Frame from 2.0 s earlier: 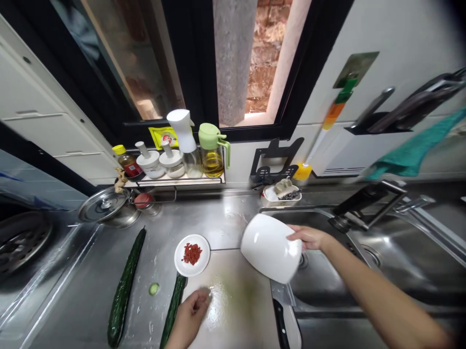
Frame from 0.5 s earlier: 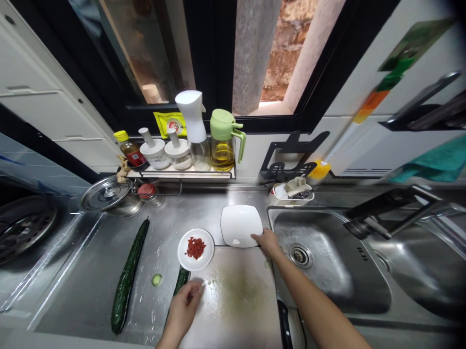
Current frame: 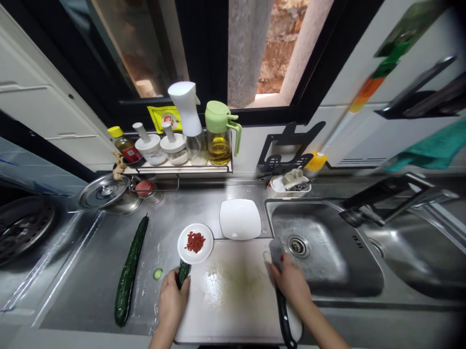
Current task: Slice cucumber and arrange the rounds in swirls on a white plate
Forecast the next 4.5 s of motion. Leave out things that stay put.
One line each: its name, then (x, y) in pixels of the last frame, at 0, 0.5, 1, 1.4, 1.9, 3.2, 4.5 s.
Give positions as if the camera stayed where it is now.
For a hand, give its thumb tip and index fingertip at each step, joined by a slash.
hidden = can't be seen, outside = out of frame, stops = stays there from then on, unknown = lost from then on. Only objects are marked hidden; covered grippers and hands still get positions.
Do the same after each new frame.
cucumber with cut end: (181, 278) (232, 299) (239, 291) (243, 280) (242, 274) stops
black-handled kitchen knife: (280, 289) (281, 282) (262, 289) (260, 283) (255, 292) (256, 289) (251, 282)
left hand: (185, 277)/(180, 271) (239, 297)/(240, 282) (241, 289)/(242, 277) (241, 288)/(244, 278) stops
right hand: (271, 262)/(278, 259) (282, 300)/(281, 287) (276, 323)/(264, 300) (277, 309)/(264, 293) (287, 321)/(264, 301) (287, 317)/(266, 303) (276, 306)/(261, 301)

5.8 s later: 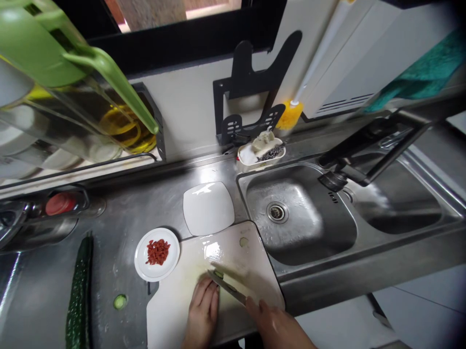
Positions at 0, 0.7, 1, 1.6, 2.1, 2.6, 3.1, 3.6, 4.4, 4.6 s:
black-handled kitchen knife: (234, 292) (232, 288) (229, 284) (223, 278) (230, 284) (231, 296) (230, 295) (227, 292) (221, 284) (221, 284)
right hand: (272, 321)/(248, 306) (266, 312)/(245, 303) (261, 307)/(242, 302) (251, 299)/(236, 292) (264, 314)/(243, 301) (269, 328)/(245, 312) (262, 319)/(244, 310) (257, 314)/(242, 309) (246, 303)/(235, 297) (247, 303)/(235, 296)

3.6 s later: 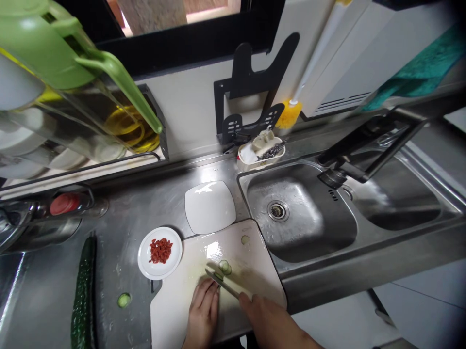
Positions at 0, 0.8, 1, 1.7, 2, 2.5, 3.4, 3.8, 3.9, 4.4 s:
black-handled kitchen knife: (230, 289) (224, 282) (223, 281) (232, 293) (231, 292) (228, 288) (226, 281) (232, 293) stops
right hand: (260, 310)/(245, 305) (248, 300)/(237, 294) (250, 299)/(237, 293) (265, 314)/(249, 310) (261, 311)/(247, 307) (255, 306)/(242, 303) (255, 304)/(240, 297) (266, 316)/(249, 310) (266, 316)/(249, 311) (262, 313)/(248, 311)

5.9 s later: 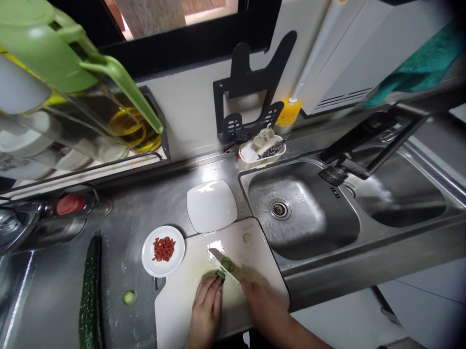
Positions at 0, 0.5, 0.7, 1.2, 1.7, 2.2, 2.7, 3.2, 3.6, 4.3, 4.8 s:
cucumber with cut end: (218, 278) (217, 280) (214, 288) (215, 287) (215, 286) (216, 280) stops
black-handled kitchen knife: hidden (234, 287) (235, 282) (236, 275) (236, 284) (232, 290) (234, 290) (231, 288) (229, 286) (225, 281) (234, 291)
left hand: (216, 290)/(221, 278) (216, 291)/(221, 280) (213, 292)/(216, 282) (229, 286)/(233, 270) (211, 291)/(212, 281) (215, 291)/(220, 283) stops

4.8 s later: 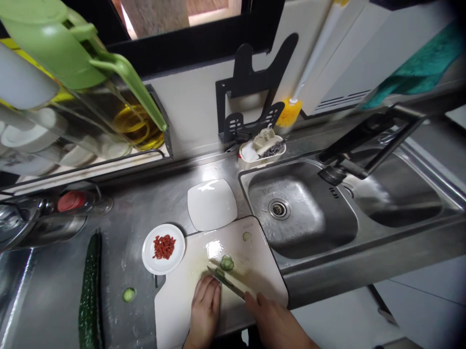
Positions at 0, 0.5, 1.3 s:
right hand: (271, 317)/(246, 299) (269, 315)/(249, 303) (262, 307)/(245, 302)

